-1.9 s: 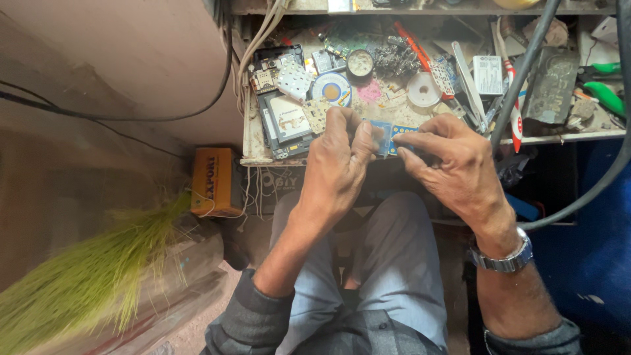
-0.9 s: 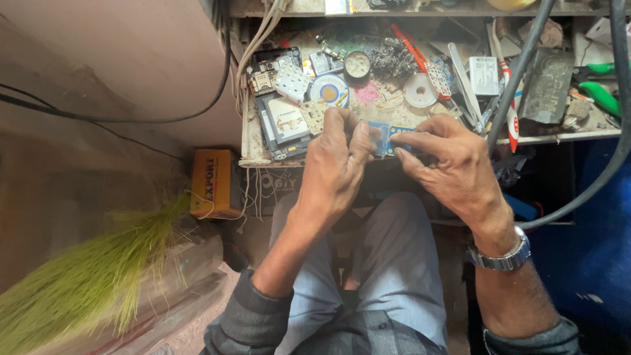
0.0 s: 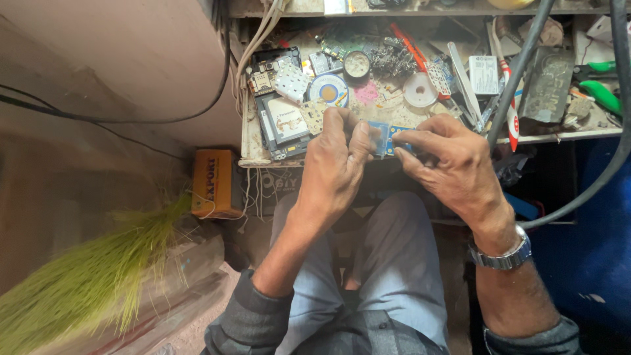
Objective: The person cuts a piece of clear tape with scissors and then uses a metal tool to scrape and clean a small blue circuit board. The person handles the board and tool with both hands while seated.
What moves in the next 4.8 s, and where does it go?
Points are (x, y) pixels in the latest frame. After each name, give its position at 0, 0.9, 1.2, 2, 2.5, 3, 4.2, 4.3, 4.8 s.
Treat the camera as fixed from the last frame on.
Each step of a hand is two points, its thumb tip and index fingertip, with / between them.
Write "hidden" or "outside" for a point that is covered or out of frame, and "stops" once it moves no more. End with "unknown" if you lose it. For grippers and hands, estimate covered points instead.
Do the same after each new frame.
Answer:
left hand: (366, 123)/(355, 127) (367, 121)/(355, 125) (365, 122)/(354, 126) (366, 122)/(355, 126) (369, 122)/(356, 127) (380, 125)/(360, 115) (394, 130)/(373, 109) (395, 129)/(373, 102) (407, 142)/(386, 87)
right hand: (400, 153)/(400, 136) (400, 153)/(399, 136) (400, 154)/(396, 137) (399, 153)/(396, 137) (401, 150)/(410, 130) (402, 152)/(418, 130) (414, 144)/(424, 135) (418, 144)/(429, 137) (442, 142)/(452, 139)

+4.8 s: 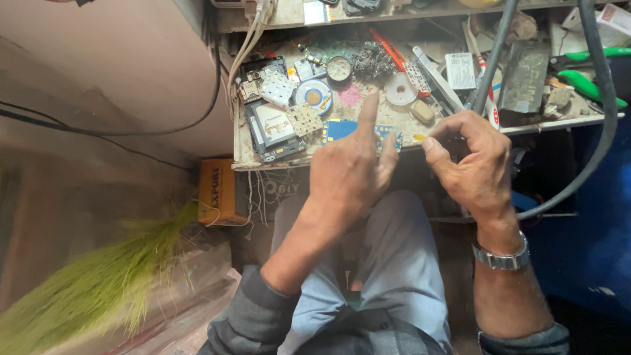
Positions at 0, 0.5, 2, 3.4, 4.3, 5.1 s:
white perforated keypad sheet: (276, 89) (276, 89) (274, 83) (335, 122) (339, 147) (280, 83)
left hand: (393, 141)/(367, 90) (400, 145)/(362, 81) (287, 100)/(258, 86) (330, 151)/(329, 134) (336, 162)/(333, 145) (284, 88)/(275, 55)
right hand: (428, 139)/(437, 135) (435, 148)/(444, 143) (422, 186)/(429, 181) (343, 141)/(344, 128) (349, 147)/(354, 142) (411, 135)/(400, 143)

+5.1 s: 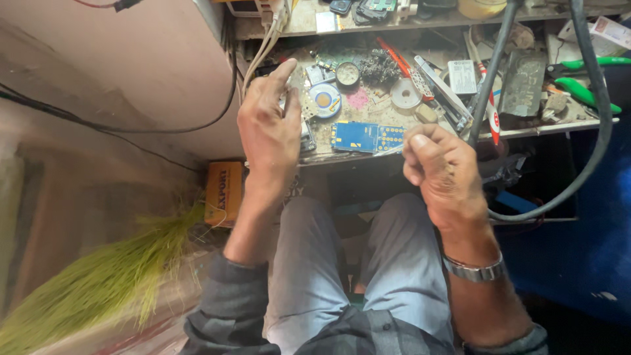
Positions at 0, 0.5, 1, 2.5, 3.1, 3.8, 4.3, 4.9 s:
piece of clear tape: (390, 150) (390, 150) (407, 149) (375, 148) stops
left hand: (297, 92)/(290, 61) (320, 94)/(307, 72) (423, 147)/(401, 144) (365, 123)/(362, 127) stops
right hand: (418, 136)/(407, 145) (449, 142)/(438, 152) (455, 146)/(445, 152) (398, 153)/(406, 150) (387, 160)/(390, 152) (390, 162)/(391, 150) (390, 173)/(387, 156) (391, 173)/(388, 159)

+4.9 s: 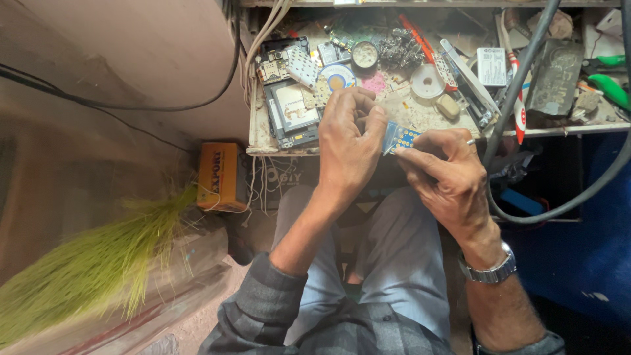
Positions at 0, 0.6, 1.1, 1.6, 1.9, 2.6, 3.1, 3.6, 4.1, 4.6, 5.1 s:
piece of clear tape: (389, 136) (387, 135) (386, 135) (387, 136) (387, 136) (400, 142) hidden hidden hidden (442, 153) (442, 153)
left hand: (380, 107)/(373, 110) (380, 106)/(373, 109) (379, 106)/(374, 110) (380, 107)/(374, 110) (380, 107)/(374, 111) (394, 119)/(383, 118) (409, 139)/(391, 117) (413, 144)/(393, 113) (416, 149)/(393, 107) (382, 133)/(375, 101) (369, 149)/(369, 136)
right hand: (403, 165)/(402, 150) (401, 162)/(402, 149) (403, 166)/(400, 150) (403, 163)/(402, 150) (404, 164)/(403, 150) (402, 164)/(419, 155) (388, 187)/(409, 173) (372, 184)/(393, 172) (368, 205)/(387, 179) (378, 215)/(391, 186) (415, 159)/(414, 149)

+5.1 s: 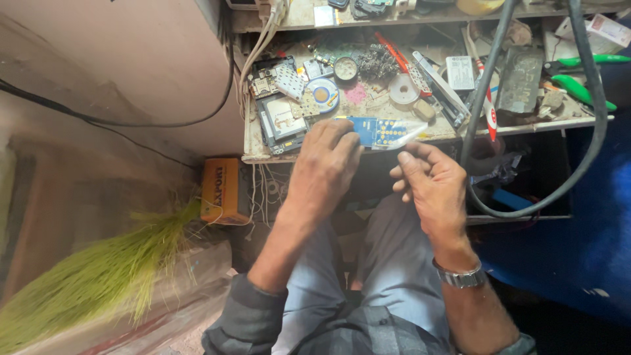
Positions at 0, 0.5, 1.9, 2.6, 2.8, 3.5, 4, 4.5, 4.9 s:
small blue circuit board: (369, 132) (369, 127) (369, 127) (369, 127) (369, 127) (369, 127) (369, 127) (369, 127) (400, 130)
white perforated keypad sheet: (288, 81) (288, 81) (367, 182) (373, 182) (375, 183) (318, 101) (294, 82) stops
left hand: (358, 150)/(356, 138) (306, 121)/(297, 104) (366, 186)/(368, 180) (369, 199)/(369, 184) (370, 205)/(372, 188) (314, 120)/(305, 96) (359, 111)/(342, 92) (427, 135)/(416, 122) (395, 126)/(386, 125)
right hand: (403, 158)/(402, 149) (418, 168)/(417, 159) (383, 183)/(383, 178) (381, 187)/(384, 180) (381, 190)/(388, 187) (434, 166)/(428, 172) (451, 161)/(444, 168) (454, 164)/(447, 170) (432, 150)/(430, 154)

